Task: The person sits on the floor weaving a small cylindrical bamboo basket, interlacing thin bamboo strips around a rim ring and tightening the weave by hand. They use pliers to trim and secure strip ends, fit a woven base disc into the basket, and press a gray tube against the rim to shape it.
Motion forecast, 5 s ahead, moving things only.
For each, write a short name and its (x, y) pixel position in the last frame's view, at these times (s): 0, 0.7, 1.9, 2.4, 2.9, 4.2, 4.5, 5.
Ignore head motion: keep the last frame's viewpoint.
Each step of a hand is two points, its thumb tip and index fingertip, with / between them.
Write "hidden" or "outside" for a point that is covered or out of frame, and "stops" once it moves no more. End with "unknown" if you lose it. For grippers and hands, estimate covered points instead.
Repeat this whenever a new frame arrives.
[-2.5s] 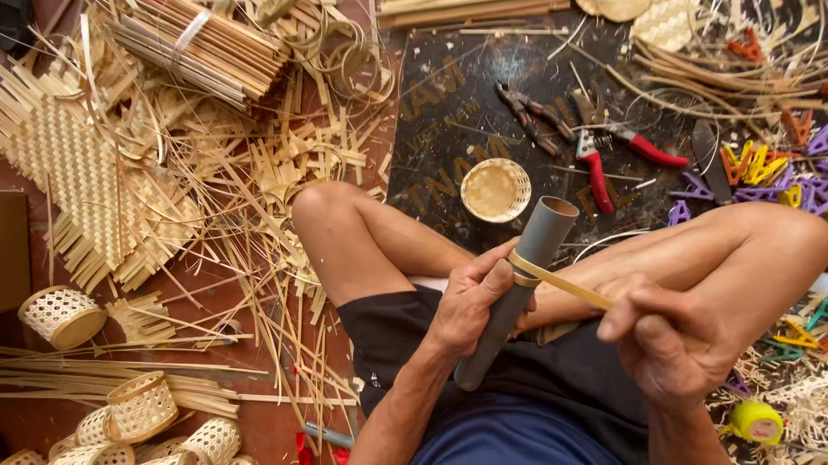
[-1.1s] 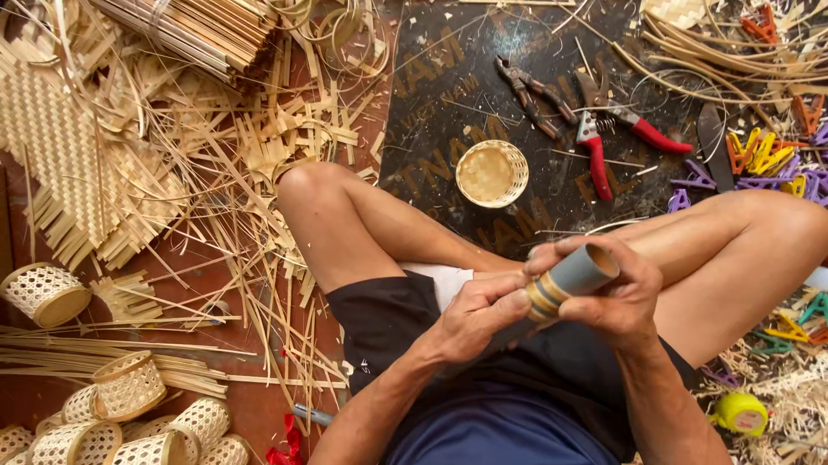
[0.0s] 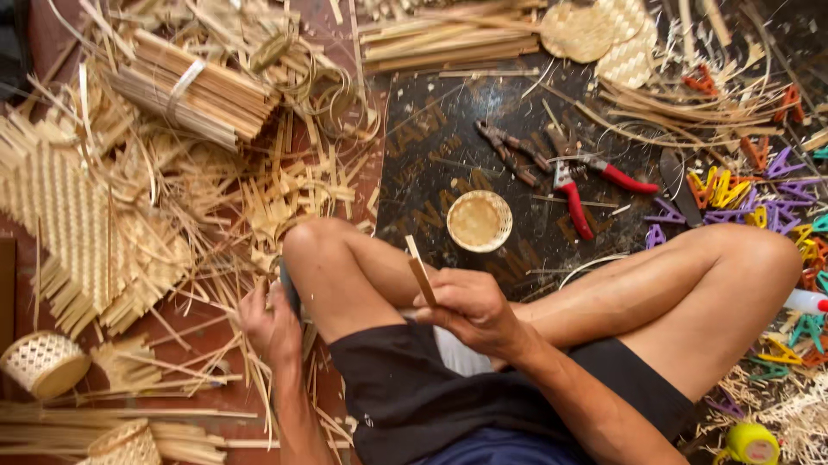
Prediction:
gray plastic tube: (290, 287) (297, 353) stops
thin bamboo rim strip: (420, 271) (397, 253) (393, 274) (393, 277) (445, 307) (396, 263) stops
dark-handled pliers: (512, 150) (506, 133) (478, 317) (476, 328) (518, 303) (492, 288) (494, 294) (484, 312)
left hand: (277, 280)/(260, 272) (436, 269)/(443, 255) (441, 314)/(442, 315) (439, 317)/(439, 318) (361, 291)/(362, 287) (456, 279)/(461, 271) (460, 287)/(461, 279) (450, 301)/(455, 298)
right hand: (419, 313)/(422, 299) (527, 162)/(532, 134) (494, 342)/(493, 344) (495, 350)/(492, 359) (522, 333)/(521, 329) (505, 313)/(515, 297) (508, 317)/(525, 309) (495, 338)/(485, 336)

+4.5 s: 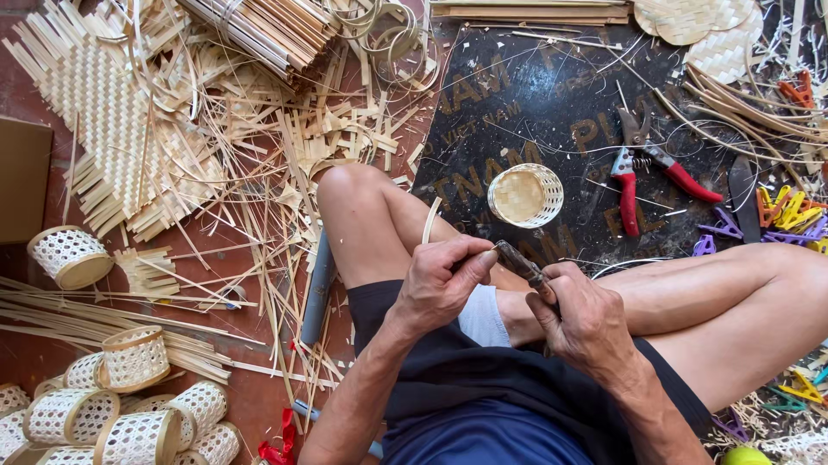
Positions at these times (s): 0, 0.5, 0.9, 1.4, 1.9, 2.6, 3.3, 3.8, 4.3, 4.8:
thin bamboo rim strip: (430, 223) (428, 225) (429, 228) (427, 234) (422, 208) (557, 244) (684, 218) (627, 250) (583, 259) (530, 192)
dark-handled pliers: (527, 271) (513, 288) (512, 299) (510, 307) (558, 114) stops
small woven bamboo basket: (525, 195) (525, 195) (525, 195) (525, 195) (525, 195) (525, 195) (525, 195) (525, 195) (525, 195) (522, 218)
left hand: (492, 258)/(494, 250) (479, 270)/(484, 268) (485, 276)/(483, 276) (482, 281)/(477, 280) (348, 243)/(365, 224) (413, 193)/(436, 199) (502, 186)/(511, 181) (514, 203)/(533, 192) (462, 248)/(480, 251) (505, 259)/(512, 246)
right hand: (532, 298)/(552, 294) (515, 316)/(503, 312) (528, 319)/(513, 334) (519, 331)/(510, 334) (554, 138)/(579, 136) (729, 205)/(680, 201) outside/(811, 255) (768, 262)/(735, 263) (734, 259)/(693, 253) (537, 272)/(540, 254)

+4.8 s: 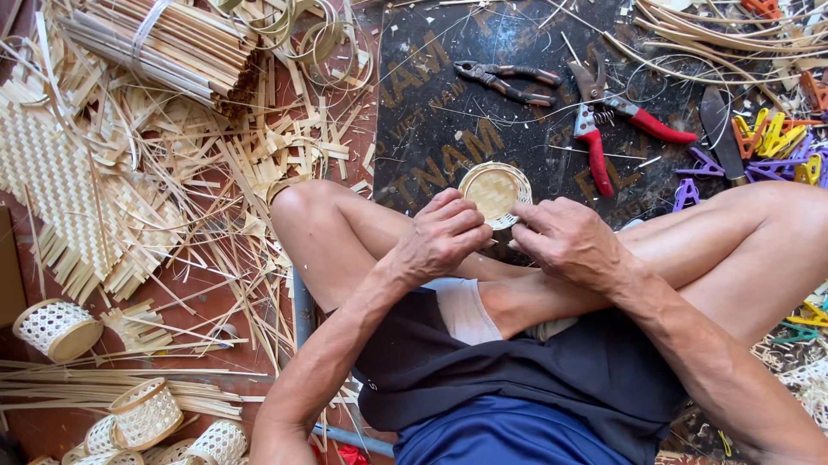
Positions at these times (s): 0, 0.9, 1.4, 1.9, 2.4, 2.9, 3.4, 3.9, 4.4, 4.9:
thin bamboo rim strip: (495, 168) (491, 171) (493, 172) (495, 172) (492, 172) (497, 169) (498, 172) (497, 182) (497, 206) (499, 222)
small woven bamboo basket: (495, 195) (490, 200) (493, 199) (494, 199) (492, 198) (497, 196) (500, 198) (499, 203) (499, 219) (499, 227)
left hand: (484, 243)/(488, 229) (474, 244)/(482, 229) (475, 246)/(485, 231) (490, 230)/(483, 231) (475, 240)/(485, 229) (484, 239)/(481, 222) (486, 239)/(484, 227) (484, 253)/(500, 237) (478, 268)/(487, 251) (477, 280)/(481, 265)
right hand: (520, 248)/(519, 230) (520, 248)/(518, 235) (519, 252)/(518, 237) (523, 248)/(520, 238) (513, 243)/(511, 231) (508, 234)/(504, 224) (524, 234)/(517, 232) (523, 245)/(514, 238) (535, 258)/(524, 246) (539, 276)/(524, 258)

